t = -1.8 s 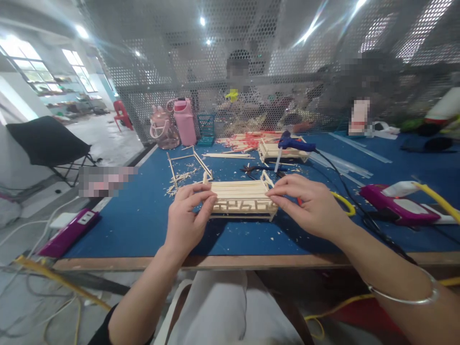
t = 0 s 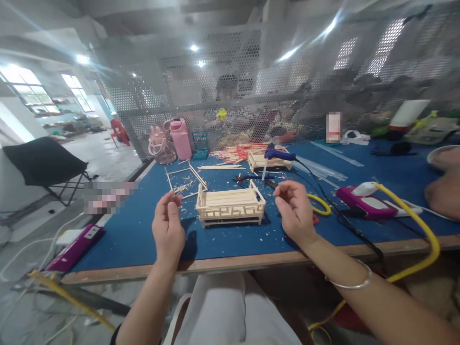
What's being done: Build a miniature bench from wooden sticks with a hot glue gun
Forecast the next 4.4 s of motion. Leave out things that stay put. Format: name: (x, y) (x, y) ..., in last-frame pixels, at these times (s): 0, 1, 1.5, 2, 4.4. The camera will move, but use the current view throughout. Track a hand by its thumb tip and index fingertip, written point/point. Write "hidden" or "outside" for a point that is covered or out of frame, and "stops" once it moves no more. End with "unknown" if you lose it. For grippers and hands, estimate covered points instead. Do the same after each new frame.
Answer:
red-handled scissors: (314, 218) (314, 218) (314, 218) hidden (315, 246)
left hand: (172, 202)/(176, 193) (185, 155)/(194, 153) (220, 168)/(219, 165) (218, 162)/(219, 164) (259, 222)/(266, 240)
right hand: (277, 199)/(277, 187) (271, 198)/(270, 196) unknown

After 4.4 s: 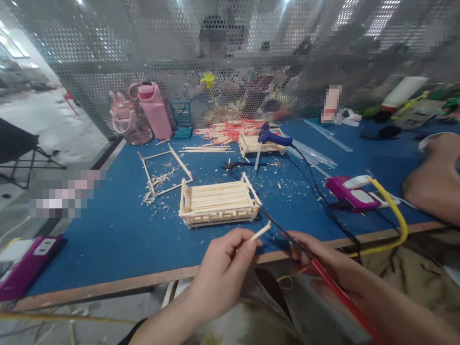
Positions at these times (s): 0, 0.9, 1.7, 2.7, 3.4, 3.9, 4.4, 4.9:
wooden stick: (259, 233) (277, 230) (287, 248) (260, 233) (254, 246) (227, 268) (284, 294) (253, 270)
red-handled scissors: (316, 265) hidden (328, 290) (365, 265) (294, 207) stops
blue-handled pliers: (237, 168) (237, 168) (237, 168) (237, 168) (237, 168) (293, 158) (311, 196) (335, 246)
left hand: (255, 238)/(260, 252) (275, 240)/(283, 258) (283, 256)/(289, 275) (259, 242)/(264, 259) (247, 250)/(248, 268) (238, 269)/(233, 279) (304, 313)/(293, 329) (252, 287)/(263, 293)

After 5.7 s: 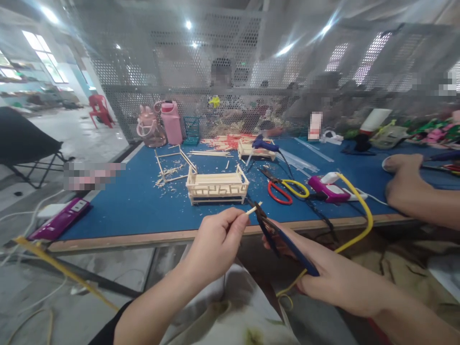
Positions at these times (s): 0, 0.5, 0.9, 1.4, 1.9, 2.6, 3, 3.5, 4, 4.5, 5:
wooden stick: (252, 211) (248, 212) (249, 211) (249, 214) (249, 215) (245, 218) (242, 224) (225, 182) (219, 183) (223, 184) (222, 182)
blue-handled pliers: (275, 233) (272, 232) (274, 232) (270, 234) (272, 233) (268, 222) (274, 179) (266, 179) (258, 178) (251, 178) (251, 178)
left hand: (246, 214)/(247, 233) (245, 214)/(245, 233) (244, 216)/(242, 234) (245, 218)/(245, 238) (245, 219)/(245, 238) (244, 218)/(242, 239) (232, 228)/(245, 231) (212, 180)/(221, 165) (206, 189)/(208, 160) (212, 183)/(216, 161) (212, 182)/(216, 176)
right hand: (296, 279)/(258, 222) (295, 276)/(257, 222) (298, 280)/(258, 224) (277, 267)/(254, 236) (290, 272)/(255, 233) (282, 246)/(267, 229) (272, 190)/(274, 177) (238, 183)/(234, 185) (235, 180)/(233, 185) (252, 169)/(243, 170) (261, 153)/(254, 151)

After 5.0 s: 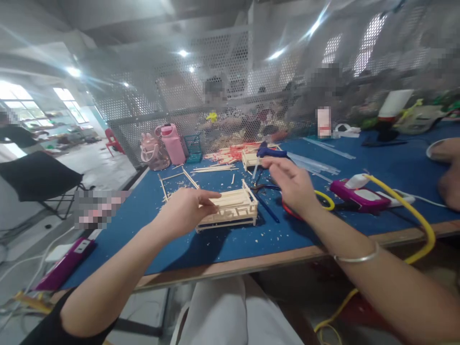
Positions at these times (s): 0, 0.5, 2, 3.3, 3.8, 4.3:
wooden stick: (229, 204) (214, 197) (188, 203) (185, 202) (183, 199) (181, 204)
blue hot glue gun: (270, 151) (265, 150) (275, 178) hidden hidden hidden
left hand: (216, 206)/(221, 197) (209, 194)/(212, 200) (196, 213)/(185, 223) (201, 214)/(190, 218) (202, 214)/(185, 219) (201, 219)/(184, 222)
right hand: (268, 166)/(259, 165) (261, 164)/(261, 154) (256, 195)/(258, 191) unknown

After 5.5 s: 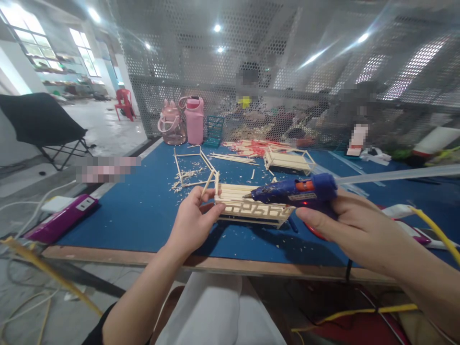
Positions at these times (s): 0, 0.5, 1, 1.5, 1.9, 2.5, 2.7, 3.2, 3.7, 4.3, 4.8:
wooden stick: (208, 183) (206, 182) (207, 182) (207, 183) (205, 181) (192, 187) (206, 188) (266, 198) (250, 198) stops
blue hot glue gun: (298, 191) (322, 190) (329, 188) (293, 190) (325, 195) (286, 148) (295, 151) stops
left hand: (224, 205)/(204, 205) (224, 204)/(204, 204) (225, 203)/(204, 204) (225, 204)/(204, 204) (224, 204)/(204, 203) (188, 187)/(199, 194) (199, 188)/(206, 192) (249, 193)/(255, 194) (214, 185)/(216, 166) (231, 200)/(242, 186) (234, 192)/(235, 191)
right hand: (296, 206)/(296, 211) (321, 205)/(350, 231) (320, 202)/(360, 229) (294, 204)/(284, 198) (334, 213)/(340, 232) (294, 149)/(288, 142) (296, 144)/(292, 139) (286, 200)/(283, 196) (279, 197)/(278, 204) (278, 198)/(277, 205) (285, 201)/(277, 200)

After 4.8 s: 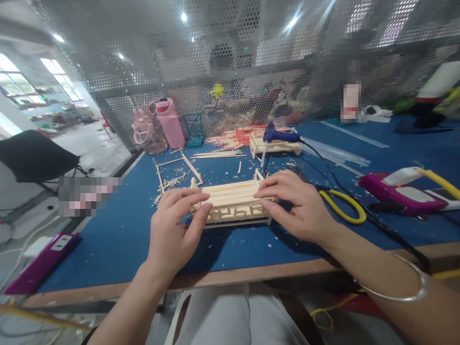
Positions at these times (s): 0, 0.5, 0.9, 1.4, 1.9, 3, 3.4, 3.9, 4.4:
left hand: (205, 204)/(209, 200) (194, 199)/(203, 195) (230, 192)/(229, 191) (245, 196)/(243, 199) (163, 206)/(161, 203) (146, 214)/(154, 230) (164, 217)/(161, 211) (171, 215)/(174, 200) (208, 206)/(209, 201)
right hand: (264, 200)/(256, 201) (277, 193)/(260, 184) (280, 177)/(271, 180) (278, 173)/(270, 181) (277, 174)/(274, 173) (281, 185)/(294, 192) (282, 177)/(283, 177) (286, 183)/(277, 182) (265, 208)/(247, 202)

